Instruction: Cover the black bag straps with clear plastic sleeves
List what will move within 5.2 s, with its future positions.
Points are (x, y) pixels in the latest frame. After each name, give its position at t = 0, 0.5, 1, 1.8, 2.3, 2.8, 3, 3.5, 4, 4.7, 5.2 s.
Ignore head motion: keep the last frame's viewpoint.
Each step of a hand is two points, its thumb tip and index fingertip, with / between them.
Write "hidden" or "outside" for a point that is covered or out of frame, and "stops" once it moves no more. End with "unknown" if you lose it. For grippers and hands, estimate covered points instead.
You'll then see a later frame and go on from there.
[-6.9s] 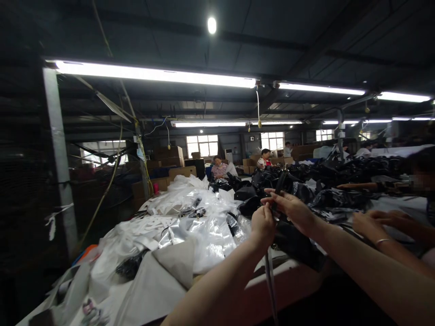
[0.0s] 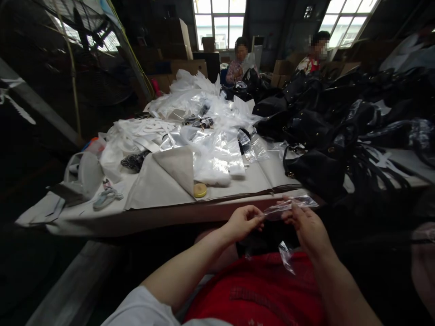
clear plastic sleeve: (285, 208) (278, 255) (247, 227) (248, 216) (255, 225) (256, 228) (255, 219) (250, 196) (257, 202) (272, 214) (288, 255)
black bag strap: hidden hidden hidden hidden (243, 137) (243, 137) (243, 137) (243, 133) (258, 140) (314, 192) (319, 213)
left hand: (268, 218)/(261, 219) (270, 224)/(271, 229) (237, 227)/(235, 231) (237, 218)/(236, 224) (255, 232)/(252, 244) (262, 231)/(250, 240) (253, 215)/(252, 225) (242, 193)/(244, 193) (243, 192)/(245, 194) (281, 202)/(284, 207) (298, 265)/(293, 275)
right hand: (291, 203)/(283, 197) (272, 216)/(264, 209) (250, 217)/(251, 222) (247, 205)/(249, 197) (261, 223)/(261, 231) (257, 224)/(262, 233) (259, 211)/(259, 217) (248, 137)/(248, 139) (273, 112)/(274, 119) (356, 226)/(352, 227) unknown

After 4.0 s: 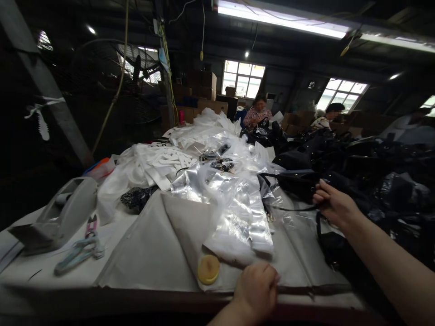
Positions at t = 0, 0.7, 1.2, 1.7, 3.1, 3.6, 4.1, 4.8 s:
clear plastic sleeve: (294, 309) outside outside outside hidden hidden hidden hidden
black bag strap: (296, 209) outside outside hidden (418, 297) (418, 297) (418, 297) hidden
bundle of black straps: hidden hidden hidden hidden hidden outside outside (302, 147)
left hand: (272, 283)/(273, 286) outside outside outside unknown
right hand: (316, 179)/(317, 188) outside unknown

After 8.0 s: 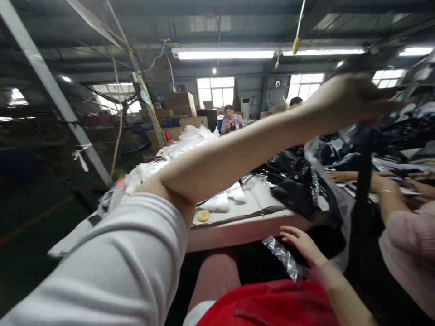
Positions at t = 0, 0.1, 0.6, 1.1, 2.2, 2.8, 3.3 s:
clear plastic sleeve: (316, 168) (319, 209) (283, 233) (264, 227) (260, 206) (261, 209) (271, 178)
black bag strap: (364, 181) (352, 195) (316, 240) (299, 227) (280, 210) (298, 194) (303, 146)
left hand: (355, 120)/(347, 149) (339, 158)/(331, 167) (286, 224)/(284, 236) (265, 219)/(263, 234) (256, 198)/(256, 214) (261, 198)/(262, 212) (267, 170)/(270, 185)
right hand: (282, 234)/(280, 231) (297, 233)/(297, 215) (325, 218)/(304, 214) (294, 202)/(285, 199) (280, 191)/(271, 192) (283, 181)/(275, 183) (275, 150)/(266, 158)

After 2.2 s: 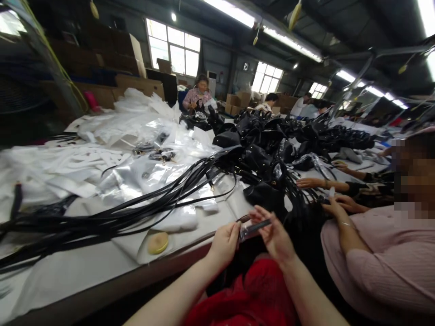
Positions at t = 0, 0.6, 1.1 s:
clear plastic sleeve: (245, 232) (245, 234) (268, 203)
black bag strap: (260, 225) (279, 206) (305, 158)
left hand: (241, 222)/(239, 242) (245, 220)/(245, 238) (266, 193)/(265, 210)
right hand: (271, 212)/(256, 208) (273, 199)/(261, 197) (283, 169)/(262, 174)

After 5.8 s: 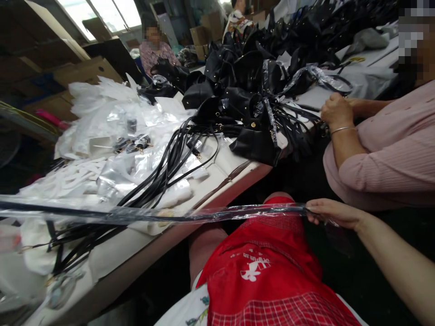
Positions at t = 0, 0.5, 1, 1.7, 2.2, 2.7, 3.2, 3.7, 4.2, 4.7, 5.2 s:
clear plastic sleeve: (163, 216) (96, 228) outside hidden hidden hidden hidden hidden hidden hidden hidden
black bag strap: (163, 217) (83, 224) outside (225, 190) (183, 202) (175, 210) (184, 209) (193, 198) (203, 174) (203, 172) (206, 179)

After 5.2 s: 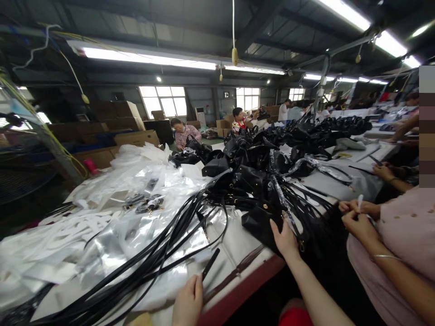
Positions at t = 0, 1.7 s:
black handbag: (265, 226) (249, 220)
right hand: (273, 221)/(279, 217) (292, 179)/(291, 178)

